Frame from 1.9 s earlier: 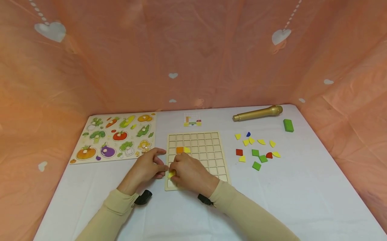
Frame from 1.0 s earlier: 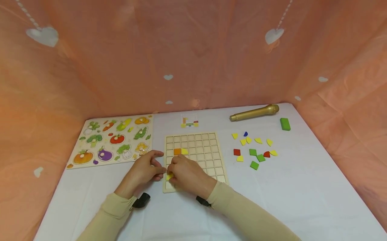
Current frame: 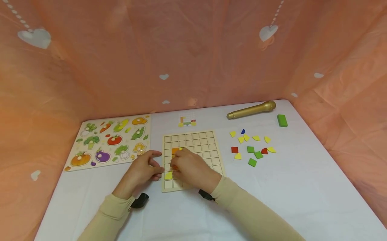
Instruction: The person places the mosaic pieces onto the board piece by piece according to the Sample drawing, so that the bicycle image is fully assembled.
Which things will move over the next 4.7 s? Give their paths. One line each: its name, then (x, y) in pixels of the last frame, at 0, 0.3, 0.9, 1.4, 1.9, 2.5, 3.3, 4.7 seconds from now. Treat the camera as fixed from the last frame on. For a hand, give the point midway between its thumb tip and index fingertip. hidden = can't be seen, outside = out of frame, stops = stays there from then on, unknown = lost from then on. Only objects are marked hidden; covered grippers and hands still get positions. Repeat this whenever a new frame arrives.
yellow quarter-circle tile: (233, 134) (233, 134) (233, 133) (231, 134) (230, 135) (228, 136) (189, 160) (176, 173)
right hand: (172, 171) (198, 148) (230, 133) (230, 135) (227, 136) (225, 137) (186, 162) (174, 176)

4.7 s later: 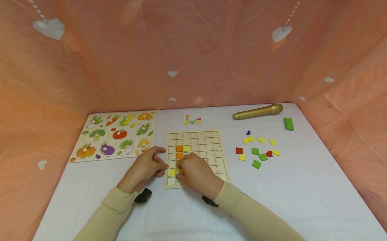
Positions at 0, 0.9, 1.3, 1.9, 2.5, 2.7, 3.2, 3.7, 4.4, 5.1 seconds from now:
yellow quarter-circle tile: (261, 140) (261, 140) (261, 140) (261, 140) (262, 140) (262, 140) (262, 140) (259, 141) (211, 154) (174, 178)
right hand: (178, 173) (178, 174) (178, 175) (189, 164) (242, 147) (254, 143) (259, 142) (257, 143) (211, 155) (175, 181)

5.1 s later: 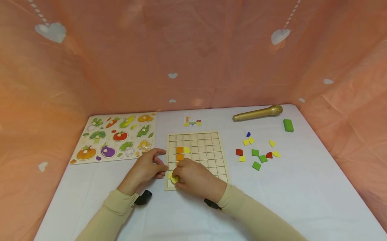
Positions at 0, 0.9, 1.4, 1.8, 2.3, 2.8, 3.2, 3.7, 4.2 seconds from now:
right hand: (175, 182) (173, 183) (173, 182) (174, 182) (184, 173) (221, 159) (251, 154) (277, 154) (274, 155)

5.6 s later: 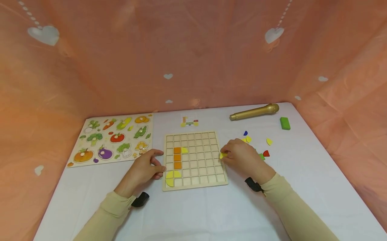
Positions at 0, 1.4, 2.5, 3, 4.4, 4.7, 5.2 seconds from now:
yellow quarter-circle tile: (223, 155) (177, 180) stops
right hand: (221, 157) (177, 182) (177, 181) (176, 181) (251, 165) (252, 166) (247, 165)

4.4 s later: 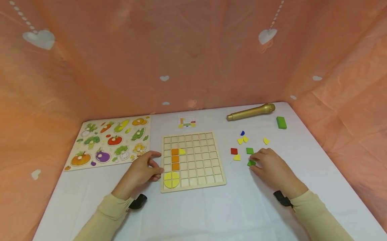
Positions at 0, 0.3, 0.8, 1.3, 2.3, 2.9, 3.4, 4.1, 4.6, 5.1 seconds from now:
green square tile: (251, 163) (251, 162) (247, 162) (217, 161) (184, 172) stops
right hand: (249, 165) (249, 165) (244, 165) (216, 163) (182, 174) (182, 174) (182, 175) (181, 175) (182, 175) (191, 168)

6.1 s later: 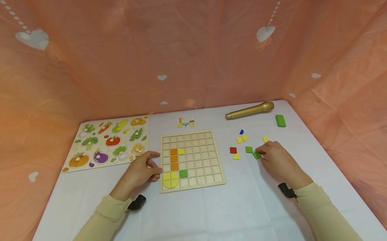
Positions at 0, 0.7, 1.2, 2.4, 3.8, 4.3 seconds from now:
green square tile: (257, 155) (256, 157) (251, 158) (193, 171) stops
right hand: (257, 155) (254, 158) (248, 161) (191, 173) (188, 174) (194, 167)

